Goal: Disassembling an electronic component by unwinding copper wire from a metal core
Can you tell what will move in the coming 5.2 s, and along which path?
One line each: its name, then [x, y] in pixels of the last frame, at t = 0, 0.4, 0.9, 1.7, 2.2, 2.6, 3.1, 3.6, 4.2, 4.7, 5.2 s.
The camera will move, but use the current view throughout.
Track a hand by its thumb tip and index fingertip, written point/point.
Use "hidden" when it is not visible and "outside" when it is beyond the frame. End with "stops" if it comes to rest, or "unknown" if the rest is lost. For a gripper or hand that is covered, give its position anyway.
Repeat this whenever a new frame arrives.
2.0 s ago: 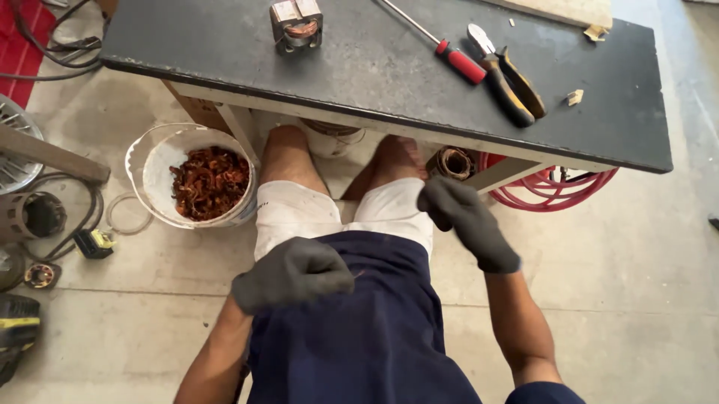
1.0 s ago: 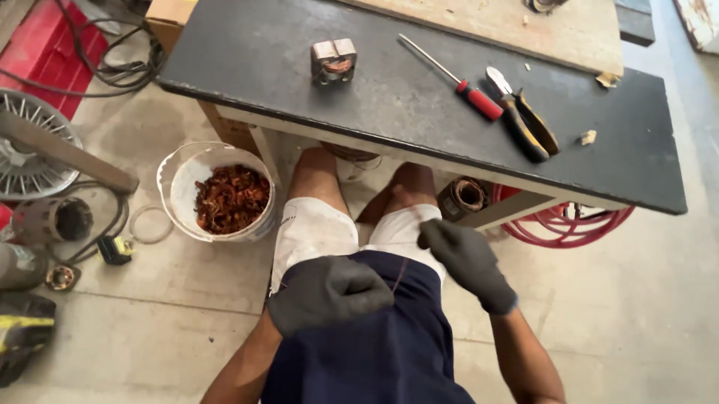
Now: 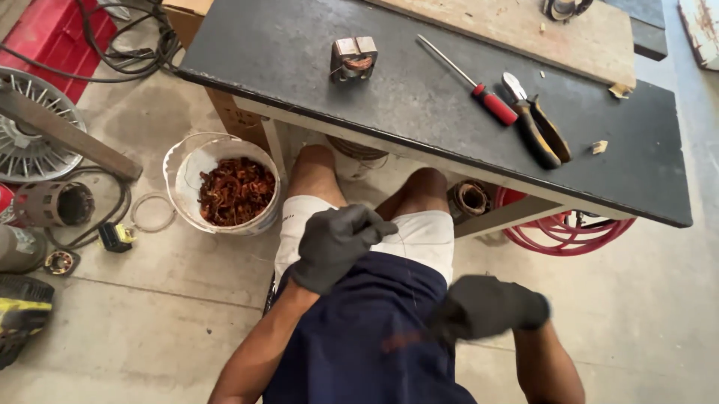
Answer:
twisted copper wire bundle: [402, 340] [509, 241] [476, 197] [398, 354] [438, 233] [441, 201] [453, 225] [454, 199] [436, 303] [422, 353] [390, 345]
left hand: [388, 233]/[384, 233] [386, 276]/[382, 265] [390, 283]/[379, 279] [389, 244]/[370, 242] [383, 242]/[377, 236] [401, 289]/[394, 282] [401, 285]/[400, 276] [393, 281]/[390, 279] [384, 254]/[377, 241] [387, 259]/[383, 257] [389, 260]/[385, 258]
right hand: [442, 338]/[462, 320] [523, 272]/[514, 273] [482, 223]/[469, 223] [450, 345]/[435, 350] [458, 259]/[454, 259] [460, 229]/[453, 241] [472, 245]/[466, 259] [469, 221]/[464, 244] [467, 294]/[459, 303] [451, 336]/[445, 341] [439, 332]/[429, 322]

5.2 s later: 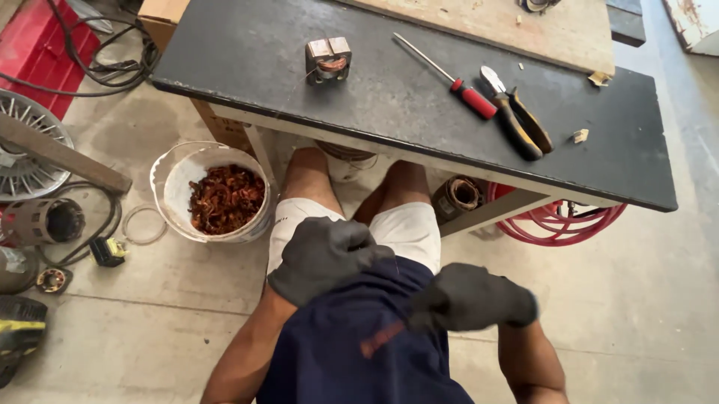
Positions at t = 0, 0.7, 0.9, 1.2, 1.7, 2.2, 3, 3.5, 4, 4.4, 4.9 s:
twisted copper wire bundle: [383, 338] [411, 263] [404, 267] [385, 330] [397, 280] [409, 201] [403, 220] [403, 195] [417, 205] [413, 189] [437, 230]
left hand: [377, 253]/[373, 251] [383, 264]/[375, 257] [387, 271]/[386, 262] [382, 258]/[375, 251] [390, 268]/[387, 266] [391, 278]/[386, 281] [390, 272]/[383, 274] [382, 264]/[368, 269] [383, 261]/[361, 266] [382, 267]/[373, 267] [383, 263]/[389, 252]
right hand: [431, 323]/[421, 313] [430, 269]/[448, 278] [421, 271]/[431, 263] [419, 320]/[423, 309] [432, 282]/[431, 275] [433, 230]/[432, 227] [414, 234]/[430, 239] [433, 221]/[432, 228] [434, 226]/[437, 246] [434, 219]/[434, 228] [440, 228]/[444, 251]

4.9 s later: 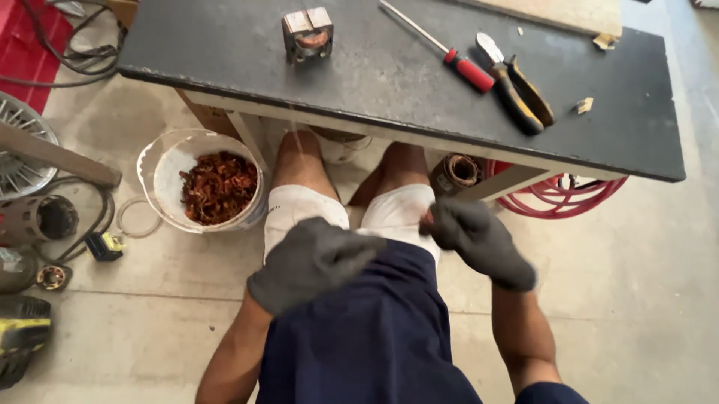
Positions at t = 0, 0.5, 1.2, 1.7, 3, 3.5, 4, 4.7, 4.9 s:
twisted copper wire bundle: [427, 219] [409, 295] [390, 176] [396, 237] [384, 100] [366, 166] [376, 118] [367, 30] [365, 35]
left hand: [371, 258]/[378, 245] [370, 230]/[367, 226] [381, 234]/[369, 238] [362, 200]/[377, 188] [358, 121]/[366, 106] [362, 111]/[360, 92] [360, 86]/[350, 77] [356, 67]/[358, 51] [345, 59]/[349, 45]
right hand: [429, 217]/[436, 240] [443, 266]/[418, 262] [418, 202]/[417, 213] [434, 204]/[418, 212] [409, 103]/[411, 118] [392, 153]/[397, 146] [395, 134]/[391, 126] [391, 51]/[394, 61] [389, 51]/[382, 68]

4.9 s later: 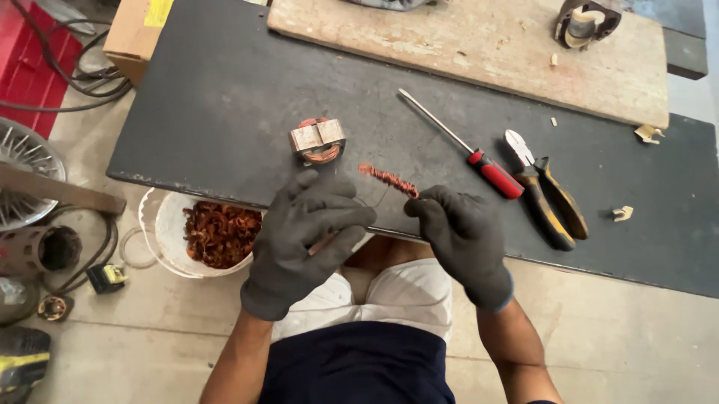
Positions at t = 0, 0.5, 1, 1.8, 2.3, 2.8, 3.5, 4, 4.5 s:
small metal motor core with copper windings: [318, 141] [318, 141] [318, 141] [318, 141] [318, 141] [318, 141] [318, 141] [318, 141] [327, 159]
twisted copper wire bundle: [390, 180] [361, 222] [362, 208] [360, 209] [357, 211] [349, 206] [355, 193] [359, 186] [396, 179]
left hand: [365, 236]/[370, 223] [353, 230]/[364, 211] [360, 236]/[362, 198] [376, 236]/[359, 217] [354, 229]/[361, 195] [347, 218]/[351, 186] [350, 206]/[351, 176] [344, 212]/[343, 188] [333, 189]/[301, 137]
right hand: [417, 203]/[407, 218] [396, 237]/[414, 282] [392, 230]/[373, 228] [383, 232]/[372, 184] [372, 237]/[363, 179] [368, 231]/[361, 234] [370, 224]/[355, 227] [358, 222]/[363, 160] [379, 194]/[384, 173]

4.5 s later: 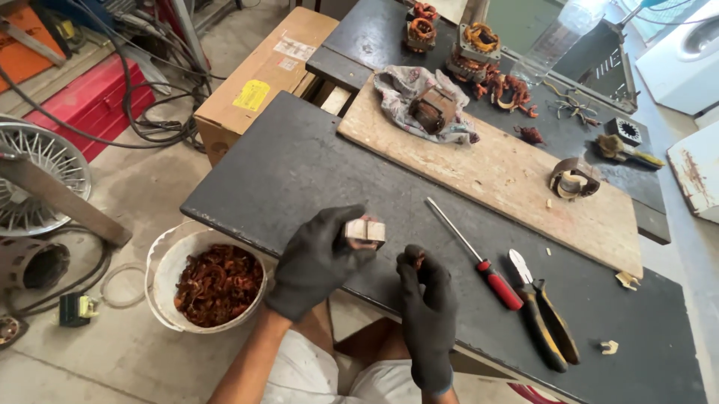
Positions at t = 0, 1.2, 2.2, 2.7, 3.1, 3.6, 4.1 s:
small metal motor core with copper windings: [364, 233] [349, 246] [371, 237] [385, 244] [382, 239] [410, 244] [402, 243]
twisted copper wire bundle: [419, 261] hidden [432, 254] [442, 250] [438, 250] [443, 252] [434, 259]
left hand: [370, 257]/[356, 211] [353, 272]/[344, 226] [350, 191]/[340, 217] [385, 201]/[361, 229] [390, 206]/[359, 233] [397, 226]/[409, 219] [381, 245]/[398, 223]
right hand: [403, 270]/[410, 254] [430, 264]/[428, 253] [418, 263]/[418, 251] [424, 251]/[435, 240] [426, 254]/[435, 241] [424, 252]/[436, 244] [411, 263]/[421, 251]

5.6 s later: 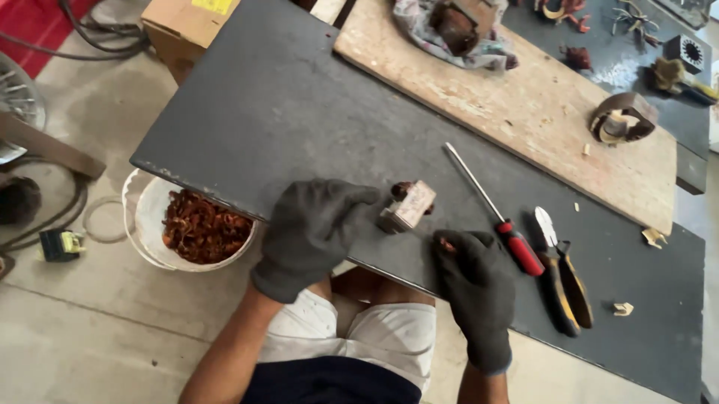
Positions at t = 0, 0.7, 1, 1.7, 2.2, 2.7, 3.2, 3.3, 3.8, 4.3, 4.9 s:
small metal motor core with copper windings: [408, 206] [392, 178] [398, 191] [408, 227] [385, 193] [393, 185] [422, 209] [419, 204] hidden hidden [382, 214]
twisted copper wire bundle: [448, 245] [446, 233] [442, 235] [435, 265] [466, 257] [464, 288] hidden hidden hidden hidden [566, 369]
left hand: [369, 208]/[369, 195] [358, 203]/[359, 164] [374, 215]/[365, 182] [406, 258]/[378, 227] [394, 216]/[350, 214] [400, 204]/[375, 167] [441, 208]/[433, 195] [444, 225]/[413, 203] [440, 211]/[415, 204] [487, 202]/[422, 175] [389, 222]/[388, 187]
right hand: [440, 260]/[444, 237] [433, 245]/[440, 218] [429, 248]/[437, 220] [425, 276]/[422, 247] [453, 266]/[452, 247] [441, 294]/[427, 281] [415, 318]/[403, 338] [409, 311]/[405, 328] [425, 306]/[417, 329] [435, 363]/outside [533, 332]/[534, 362]

